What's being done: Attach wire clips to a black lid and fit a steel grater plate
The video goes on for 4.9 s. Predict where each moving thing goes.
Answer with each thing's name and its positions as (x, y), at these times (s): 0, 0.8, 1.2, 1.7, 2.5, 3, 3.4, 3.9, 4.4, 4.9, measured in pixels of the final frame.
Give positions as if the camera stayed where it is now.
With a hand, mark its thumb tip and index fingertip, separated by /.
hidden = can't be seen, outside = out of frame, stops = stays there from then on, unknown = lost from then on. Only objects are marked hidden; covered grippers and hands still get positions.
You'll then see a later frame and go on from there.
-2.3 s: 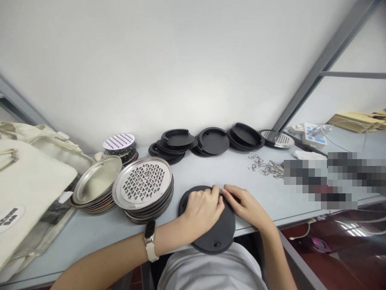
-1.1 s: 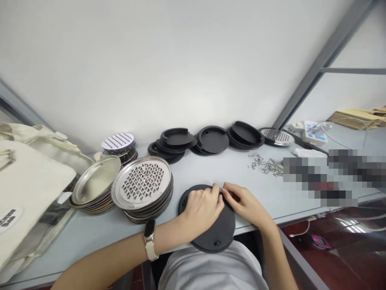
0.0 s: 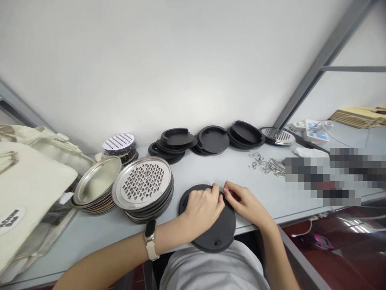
left hand: (219, 197)/(217, 194) (220, 196)/(218, 191) (220, 196)/(218, 190) (220, 196)/(217, 190) (217, 195)/(215, 192) (217, 195)/(214, 182) (217, 195)/(215, 191) stops

